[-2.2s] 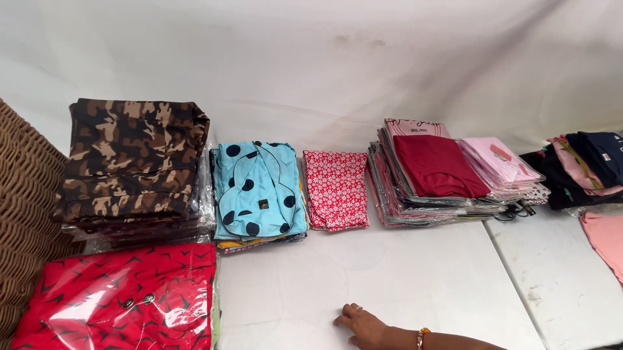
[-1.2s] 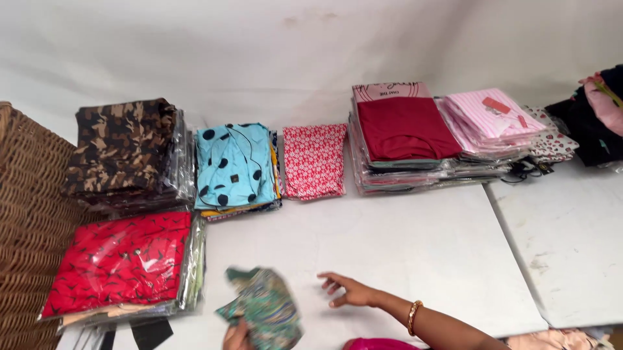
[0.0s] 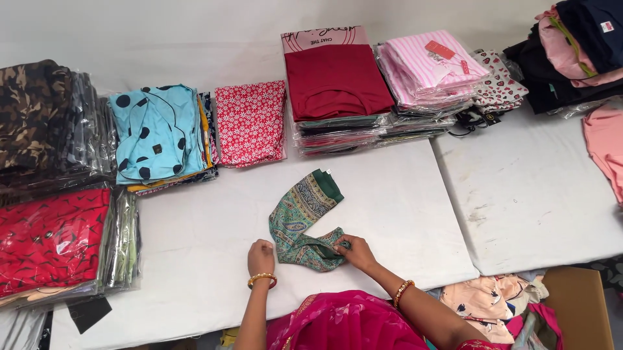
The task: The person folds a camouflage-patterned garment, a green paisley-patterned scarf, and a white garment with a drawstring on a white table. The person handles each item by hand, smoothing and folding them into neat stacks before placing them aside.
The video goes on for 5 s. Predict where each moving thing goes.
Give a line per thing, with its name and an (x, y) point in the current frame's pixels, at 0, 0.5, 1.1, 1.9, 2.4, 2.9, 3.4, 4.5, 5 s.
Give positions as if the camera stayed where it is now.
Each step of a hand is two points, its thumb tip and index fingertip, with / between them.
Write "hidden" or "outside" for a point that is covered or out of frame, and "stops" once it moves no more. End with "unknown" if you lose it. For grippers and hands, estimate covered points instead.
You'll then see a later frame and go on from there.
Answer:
green paisley scarf: (302, 222) (302, 221) (293, 229) (290, 243) (261, 205) (274, 225) (301, 204) (299, 211) (303, 206)
left hand: (270, 247)/(270, 248) (292, 254)/(278, 236) (236, 262)/(233, 251) (279, 245)/(284, 230) (202, 226)/(195, 210) (153, 208)/(149, 211) (269, 219)/(260, 212) (299, 230)/(297, 212) (299, 227)/(295, 215)
right hand: (336, 248)/(337, 245) (328, 256)/(329, 241) (346, 217)/(344, 220) (308, 210)/(307, 205) (373, 157)/(372, 151) (390, 150)/(396, 141) (259, 240)/(257, 206) (312, 215)/(309, 207) (307, 219)/(306, 214)

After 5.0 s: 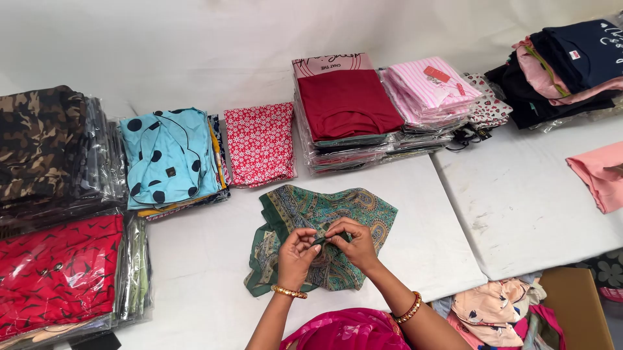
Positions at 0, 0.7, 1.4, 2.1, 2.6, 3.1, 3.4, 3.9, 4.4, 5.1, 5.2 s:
green paisley scarf: (323, 226) (322, 226) (321, 225) (331, 247) (331, 233) (346, 230) (347, 229) (348, 231) (300, 186) (327, 222) (327, 220)
left hand: (319, 247)/(315, 235) (315, 251)/(311, 235) (329, 259)/(321, 229) (232, 255)/(238, 242) (261, 286)/(264, 273) (281, 287)/(285, 276) (288, 277)/(289, 271) (271, 267)/(273, 263) (110, 186)/(106, 179) (265, 277)/(264, 271) (286, 272)/(283, 270)
right hand: (329, 239)/(328, 234) (330, 253)/(326, 249) (341, 225)/(342, 221) (476, 178)/(482, 182) (524, 180)/(524, 186) (544, 181)/(541, 187) (551, 182)/(548, 188) (544, 171)/(544, 178) (510, 98)/(514, 105) (537, 178)/(538, 183) (491, 181)/(494, 183)

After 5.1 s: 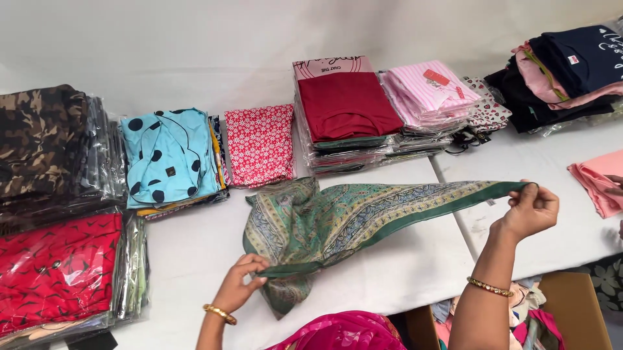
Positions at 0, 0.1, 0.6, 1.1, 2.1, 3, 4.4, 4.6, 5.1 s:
left hand: (264, 278)/(262, 272) (284, 272)/(281, 270) (321, 245)/(320, 241) (309, 252)/(306, 242) (288, 283)/(297, 273) (296, 287)/(295, 284) (298, 298)/(298, 293) (298, 310)/(299, 295) (296, 278)/(293, 280)
right hand: (533, 182)/(534, 188) (488, 185)/(491, 187) (333, 243)/(336, 240) (345, 229)/(346, 225) (385, 240)/(389, 240) (307, 256)/(306, 252) (311, 267)/(313, 267) stops

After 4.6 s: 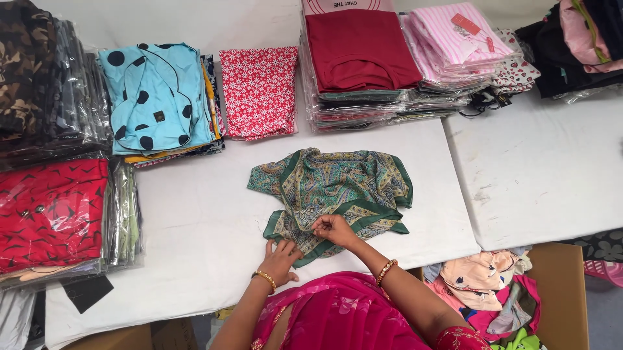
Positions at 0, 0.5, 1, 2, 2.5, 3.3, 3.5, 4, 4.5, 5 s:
green paisley scarf: (333, 194) (333, 194) (334, 194) (330, 197) (331, 197) (332, 195) (331, 194) (322, 202) (306, 203) (305, 201)
left hand: (298, 273)/(300, 258) (296, 242)/(294, 243) (303, 231)/(299, 227) (304, 266)/(314, 252) (313, 245)/(313, 244) (314, 229)/(315, 219) (304, 223)/(303, 221) (236, 204)/(236, 204) (186, 210)/(184, 210) (161, 214)/(161, 215)
right hand: (314, 233)/(314, 230) (311, 232)/(311, 230) (310, 229)/(308, 228) (317, 226)/(317, 227) (320, 231)/(320, 228) (319, 231)/(318, 227) (315, 237)/(316, 225) (367, 219)/(364, 211) (388, 206)/(386, 193) (405, 203)/(404, 191)

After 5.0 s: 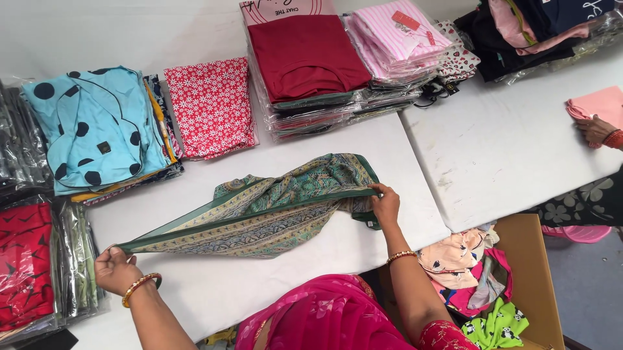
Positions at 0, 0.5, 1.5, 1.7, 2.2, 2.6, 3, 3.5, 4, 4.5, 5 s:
green paisley scarf: (273, 210) (289, 213) (280, 209) (279, 209) (274, 212) (267, 215) (269, 218) (286, 204) stops
left hand: (116, 248)/(117, 249) (243, 221)/(240, 221) (216, 214)/(216, 215) (207, 212)/(206, 214) (196, 219)/(195, 219) (198, 238)/(197, 240) (199, 249)/(198, 251) (282, 241)/(278, 238) (290, 235)/(287, 233) (286, 236)/(289, 231) (284, 229)/(285, 225)
right hand: (372, 197)/(370, 185) (330, 202)/(320, 194) (327, 205)/(328, 201) (328, 205)/(327, 200) (330, 203)/(325, 199) (309, 192)/(310, 188) (299, 196)/(299, 196) (302, 241)/(296, 240) (308, 236)/(304, 234) (297, 231)/(296, 228) (301, 215)/(301, 212)

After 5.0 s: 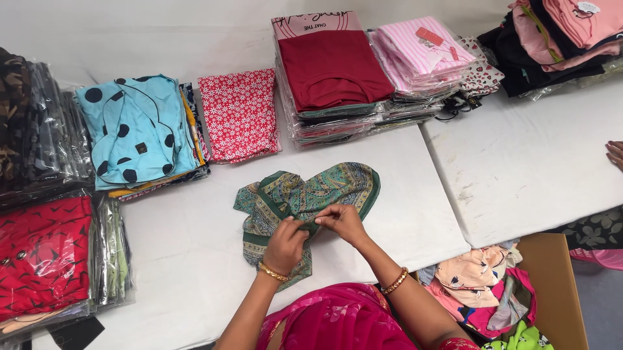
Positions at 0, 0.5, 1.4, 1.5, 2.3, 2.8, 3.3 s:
green paisley scarf: (302, 210) (300, 210) (302, 209) (302, 208) (320, 243) (315, 192) (310, 212)
left hand: (301, 235)/(302, 231) (279, 228)/(275, 229) (304, 234)/(308, 235) (305, 235)/(309, 236) (266, 269)/(271, 260) (262, 238)/(240, 221) (234, 245)/(225, 234)
right hand: (318, 222)/(318, 220) (321, 216)/(323, 210) (310, 238)/(309, 223) (311, 241)/(309, 225) (420, 170)/(419, 171) (475, 155)/(477, 158) (468, 153)/(470, 155)

